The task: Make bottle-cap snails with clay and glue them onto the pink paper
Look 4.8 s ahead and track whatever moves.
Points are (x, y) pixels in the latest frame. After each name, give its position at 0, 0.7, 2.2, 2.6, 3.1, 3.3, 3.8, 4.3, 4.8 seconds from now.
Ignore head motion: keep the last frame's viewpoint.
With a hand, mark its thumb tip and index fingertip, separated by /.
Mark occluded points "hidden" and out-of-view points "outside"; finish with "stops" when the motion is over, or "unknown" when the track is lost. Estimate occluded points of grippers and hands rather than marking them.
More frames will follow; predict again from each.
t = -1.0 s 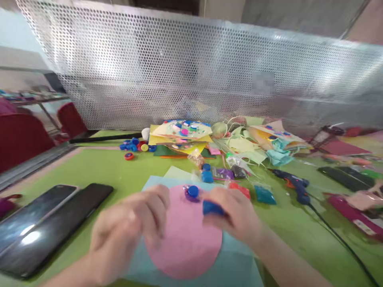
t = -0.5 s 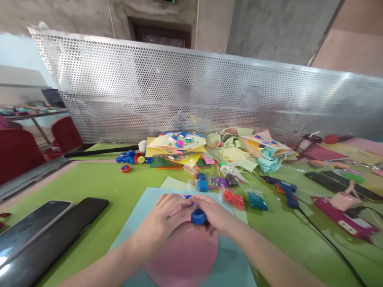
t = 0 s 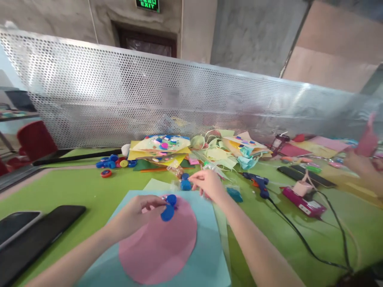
blue bottle cap: (168, 213) (152, 216) stops
bag of teal clay: (234, 195) hidden (235, 197) (220, 172) (191, 174) (189, 176) (219, 171) (221, 175) (223, 180)
left hand: (166, 206)/(170, 209) (159, 204)/(163, 205) (152, 197)/(157, 187) (158, 201)/(163, 190) (160, 199)/(168, 189) (158, 208)/(168, 196) (164, 216)/(164, 226) (165, 217)/(174, 220) (164, 220)/(176, 218)
right hand: (190, 178)/(192, 182) (212, 176)/(216, 172) (223, 179)/(225, 177) (219, 172)/(220, 167) (198, 178)/(192, 170) (198, 180)/(192, 174) (220, 175)/(220, 172) (212, 199)/(217, 181) (210, 193)/(212, 188)

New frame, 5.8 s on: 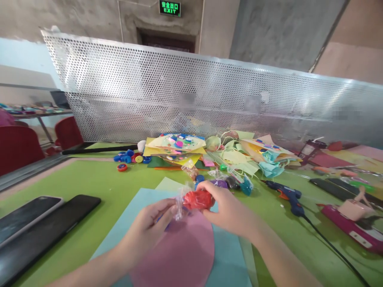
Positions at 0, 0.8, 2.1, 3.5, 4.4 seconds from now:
bag of red clay: (197, 200) (184, 221) (178, 240) (184, 232) (185, 218)
left hand: (179, 205)/(183, 215) (186, 220)/(181, 235) (186, 219)/(181, 245) (183, 220)/(177, 243) (186, 223)/(180, 243)
right hand: (205, 211)/(195, 196) (183, 222)/(199, 234) (185, 228)/(192, 246) (183, 234)/(187, 242) (181, 235)/(190, 237)

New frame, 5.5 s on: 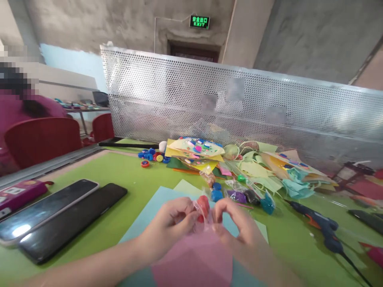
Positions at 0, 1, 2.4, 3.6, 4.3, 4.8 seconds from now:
bag of red clay: (202, 210) (224, 218) (218, 213) hidden (216, 226) (216, 236)
piece of red clay: hidden hidden hidden (180, 191) (197, 207) (197, 214)
left hand: (202, 210)/(188, 227) (195, 218)/(183, 174) (192, 218)/(182, 168) (189, 196)/(186, 172) (194, 214)/(196, 179) (194, 218)/(199, 178)
right hand: (211, 227)/(215, 219) (207, 225)/(210, 222) (203, 229)/(206, 214) unknown

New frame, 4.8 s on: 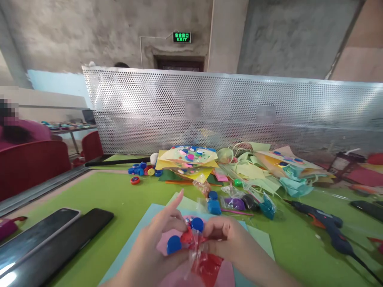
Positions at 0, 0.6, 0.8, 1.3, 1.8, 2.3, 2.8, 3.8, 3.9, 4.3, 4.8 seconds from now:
bag of red clay: (207, 265) (211, 233) (206, 246) (205, 251) (206, 258) (202, 239) (201, 251) (237, 226) stops
piece of red clay: (187, 237) (169, 195) (180, 210) (183, 210) (193, 221) (179, 201) (181, 206) (185, 221) (187, 225) (195, 246) (200, 235)
left hand: (186, 240)/(185, 193) (171, 202)/(166, 177) (180, 221)/(175, 188) (178, 228)/(168, 191) (189, 244)/(163, 194) (187, 226)/(163, 182) (188, 227)/(167, 183) (183, 211)/(181, 194) (184, 214)/(186, 200) (199, 249)/(192, 208) (191, 223)/(184, 205)
right hand: (193, 256)/(203, 246) (205, 214)/(204, 214) (198, 225)/(199, 223) (196, 233)/(199, 229) (195, 234)/(193, 236) (202, 222)/(199, 222) (201, 223)/(197, 236) (230, 203)/(228, 187) (214, 219)/(213, 190) (191, 265)/(187, 226) (199, 242)/(194, 226)

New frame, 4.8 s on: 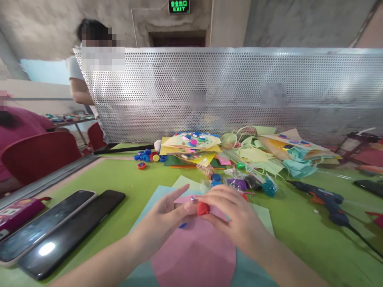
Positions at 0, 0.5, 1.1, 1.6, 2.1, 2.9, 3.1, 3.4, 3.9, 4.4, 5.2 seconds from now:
piece of red clay: (203, 209) (200, 214) (195, 220) (202, 215) (193, 205) (192, 215) (192, 196) (194, 205) (192, 202) (182, 203) (186, 200)
left hand: (194, 199)/(188, 185) (196, 204)/(201, 196) (198, 211)/(199, 194) (197, 204)/(192, 184) (197, 206)/(197, 203) (198, 204)/(197, 218) (194, 201)/(200, 203) (196, 202)/(201, 207) (198, 206)/(200, 210) (198, 205)/(191, 214) (195, 200)/(200, 197)
right hand: (202, 215)/(197, 202) (206, 213)/(200, 211) (191, 237)/(193, 195) (206, 211)/(195, 204) (191, 235)/(191, 191) (199, 219)/(203, 179) (201, 216)/(205, 177) (199, 217)/(203, 179) (200, 215)/(202, 180) (200, 220)/(201, 181) (201, 215)/(200, 182)

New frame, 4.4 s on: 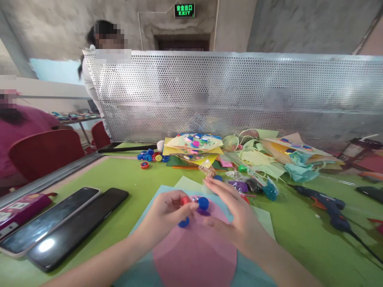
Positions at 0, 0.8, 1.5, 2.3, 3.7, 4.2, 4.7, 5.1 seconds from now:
piece of red clay: (186, 202) (189, 199) (188, 199) (189, 194) (202, 217) (200, 220) (197, 216) (194, 213)
left hand: (201, 205)/(194, 213) (198, 200)/(202, 198) (192, 192)/(203, 199) (199, 203)/(201, 187) (194, 201)/(224, 215) (210, 224)/(221, 227) (196, 196)/(199, 215) (200, 200)/(214, 212)
right hand: (202, 219)/(204, 182) (204, 215)/(203, 182) (204, 213)/(204, 183) (207, 209)/(205, 182) (203, 219)/(194, 205) (203, 221)/(189, 203) (201, 229)/(201, 185) (197, 236)/(194, 192)

